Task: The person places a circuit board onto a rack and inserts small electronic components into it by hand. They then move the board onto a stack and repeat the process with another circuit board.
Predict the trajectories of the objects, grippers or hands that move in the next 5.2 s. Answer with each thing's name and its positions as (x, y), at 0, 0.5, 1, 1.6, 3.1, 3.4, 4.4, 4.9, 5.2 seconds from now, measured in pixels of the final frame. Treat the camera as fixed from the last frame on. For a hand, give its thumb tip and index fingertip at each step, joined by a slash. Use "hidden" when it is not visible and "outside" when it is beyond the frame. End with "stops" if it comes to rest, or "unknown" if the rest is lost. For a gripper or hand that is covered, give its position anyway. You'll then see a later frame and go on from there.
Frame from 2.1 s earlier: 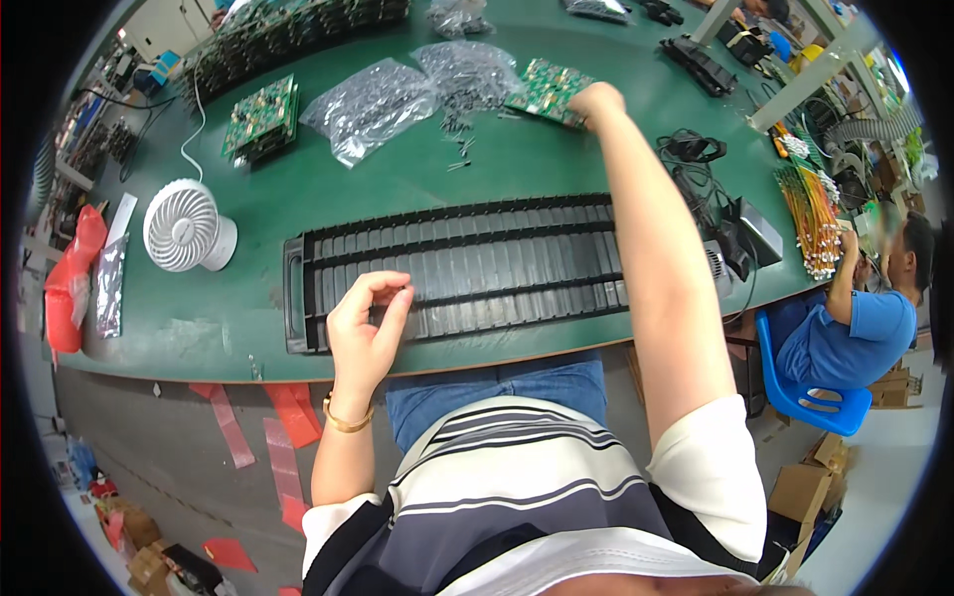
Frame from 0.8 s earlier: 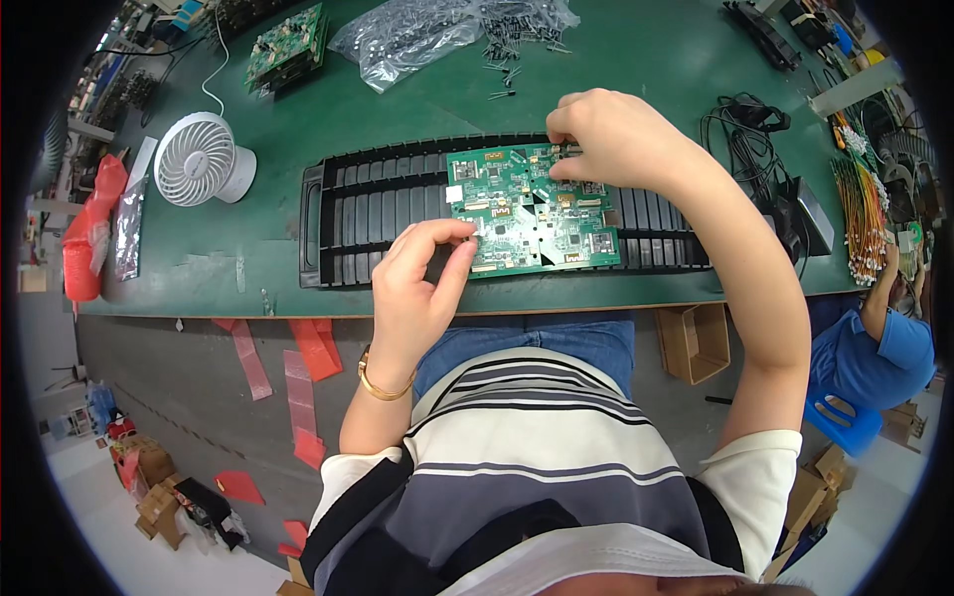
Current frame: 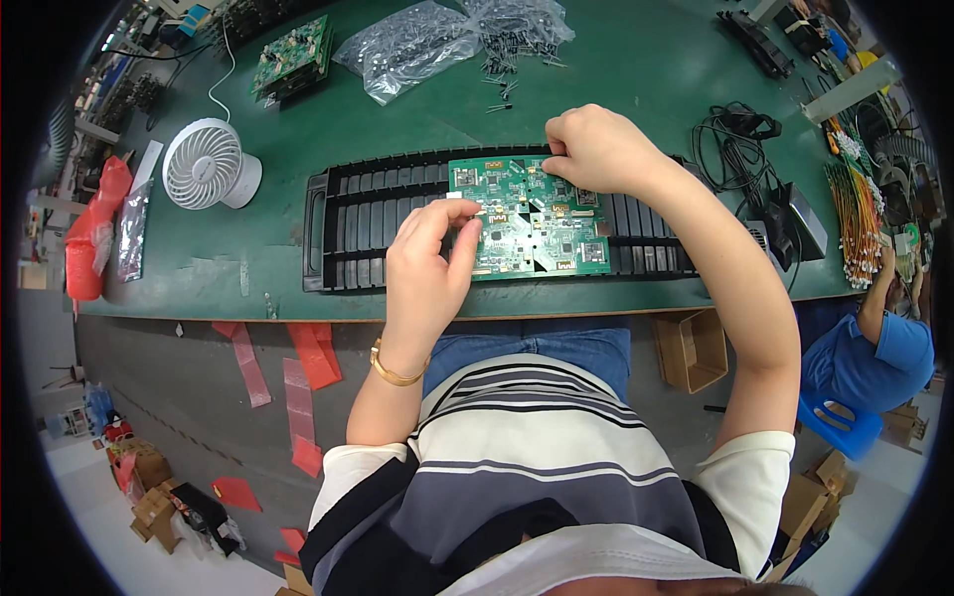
left hand: (473, 229)/(474, 210) (486, 246)/(489, 225) (490, 189)/(492, 169) (502, 175)/(500, 163) (501, 182)/(499, 177) (506, 180)/(502, 176) (513, 179)/(504, 176) (515, 185)/(511, 179) (518, 174)/(516, 163)
right hand: (557, 163)/(572, 157) (507, 99)/(499, 97) (502, 93)/(495, 88) (578, 213)/(580, 209) (579, 218)/(579, 210) (580, 217)/(579, 210) (585, 214)/(581, 204) (574, 196)/(569, 188) (571, 171)/(566, 163)

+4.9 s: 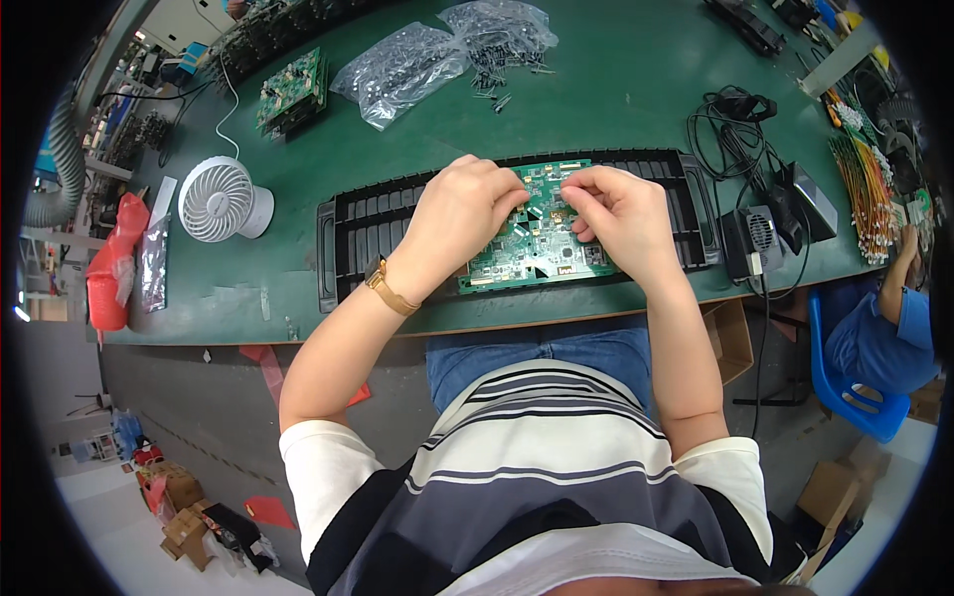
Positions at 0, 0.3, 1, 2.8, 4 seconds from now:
left hand: (513, 195)/(508, 189) (514, 185)/(511, 174) (498, 113)/(498, 108) (492, 221)/(497, 211) (484, 209)/(486, 190)
right hand: (571, 200)/(565, 193) (566, 176)/(560, 169) (555, 176)/(554, 172) unknown

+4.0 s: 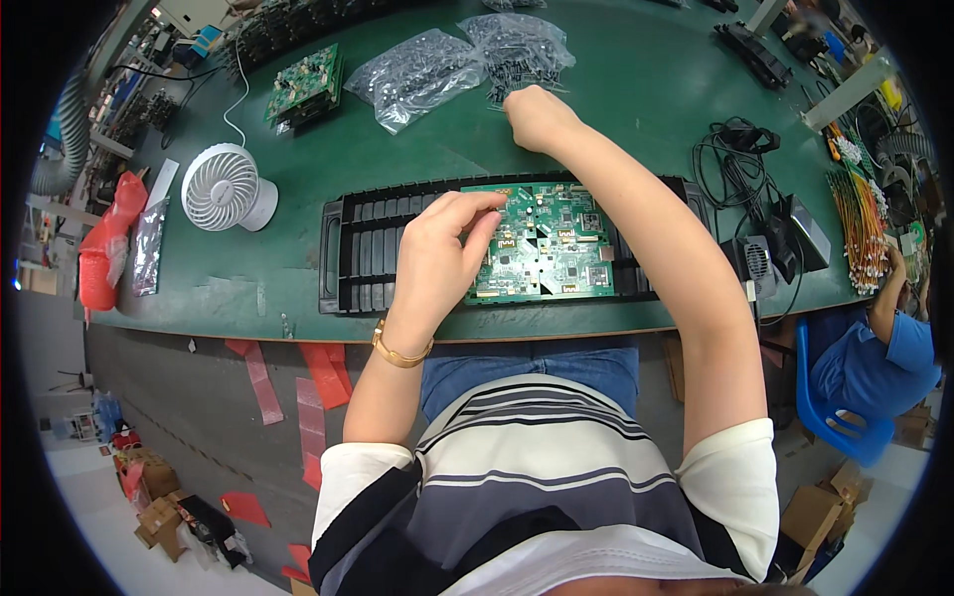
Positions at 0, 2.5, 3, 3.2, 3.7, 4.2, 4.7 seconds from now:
left hand: (494, 223)/(498, 205) (490, 233)/(499, 218) (490, 233)/(497, 219) (491, 233)/(498, 219) (495, 241)/(501, 225) (503, 189)/(510, 166) (506, 117)/(511, 107)
right hand: (523, 123)/(521, 125) (583, 181)/(581, 177) unknown

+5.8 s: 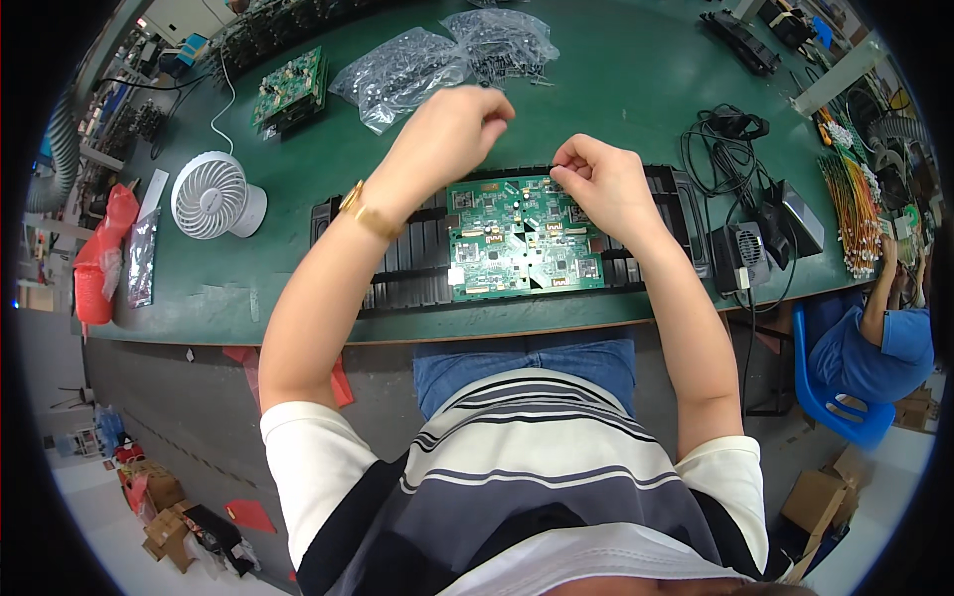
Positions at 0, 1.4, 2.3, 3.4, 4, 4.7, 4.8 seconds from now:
left hand: (492, 126)/(495, 119) (498, 215)/(502, 199) (491, 214)/(500, 200) stops
right hand: (560, 178)/(560, 173) (494, 91)/(492, 90) (499, 84)/(496, 79) (505, 92)/(501, 90) (529, 115)/(525, 117) (545, 127)/(543, 119) (547, 136)/(544, 125)

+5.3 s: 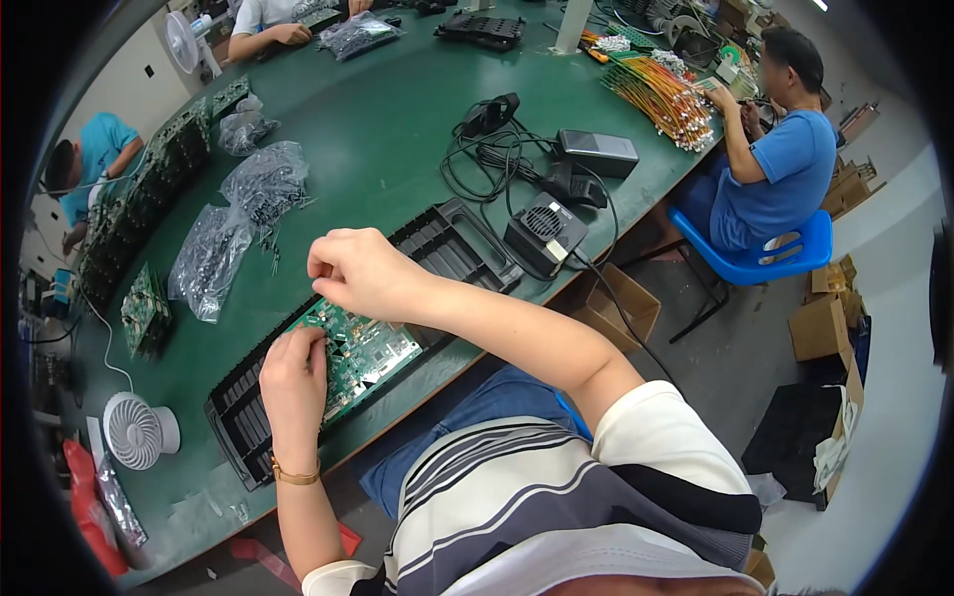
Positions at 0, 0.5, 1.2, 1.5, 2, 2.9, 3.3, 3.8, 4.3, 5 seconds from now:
left hand: (318, 349)/(319, 333) (301, 323)/(302, 312) (274, 261)/(278, 251) (271, 266)/(274, 258) (262, 253)/(260, 242) (321, 385)/(310, 370) (328, 380)/(318, 366) stops
right hand: (325, 284)/(320, 276) (337, 273)/(332, 269) (351, 293)/(341, 289) (353, 297)/(342, 293) (351, 297)/(345, 293) (362, 292)/(351, 289) (354, 295)/(346, 293) (347, 302)/(343, 299) (340, 305)/(337, 302) (338, 309)/(336, 303)

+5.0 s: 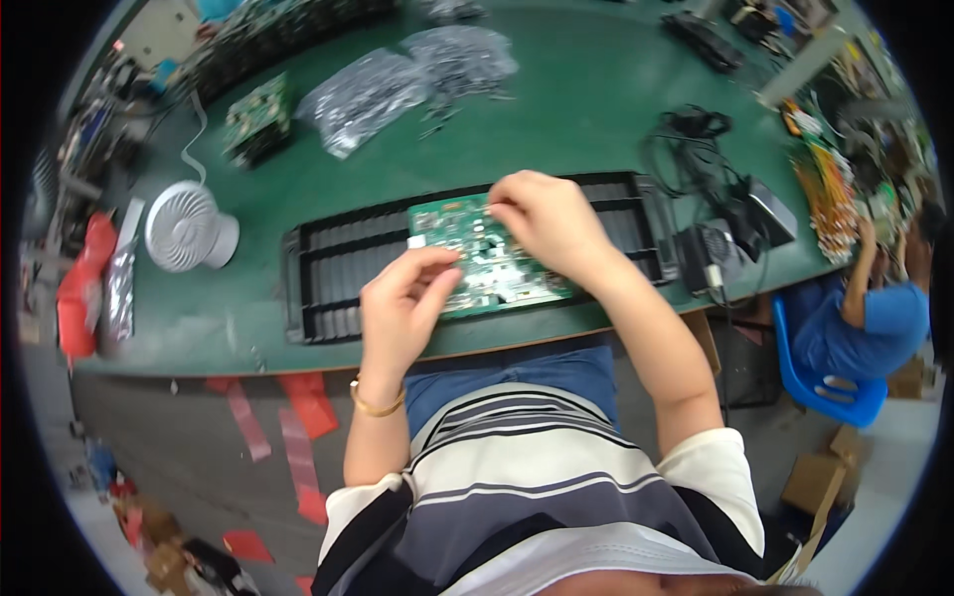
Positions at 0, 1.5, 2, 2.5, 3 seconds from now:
left hand: (450, 280)/(451, 263) (441, 280)/(441, 261) (432, 280)/(429, 260) (434, 276)/(433, 259) (445, 278)/(439, 261)
right hand: (495, 212)/(495, 205) (424, 129)/(428, 131) (411, 131)/(419, 134) (431, 122)/(430, 124) (485, 276)/(475, 269)

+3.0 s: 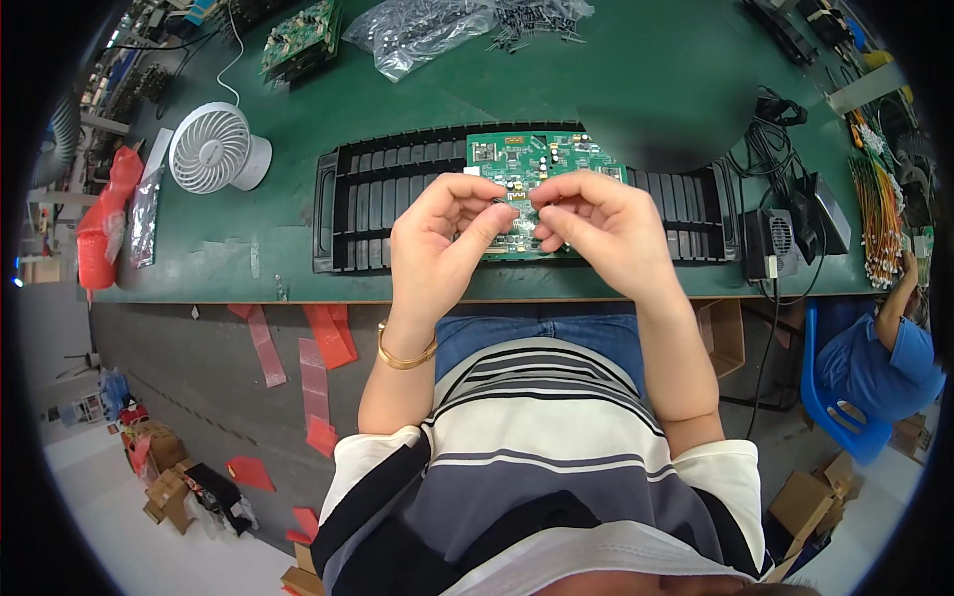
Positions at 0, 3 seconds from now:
left hand: (503, 216)/(499, 196) (490, 248)/(487, 241)

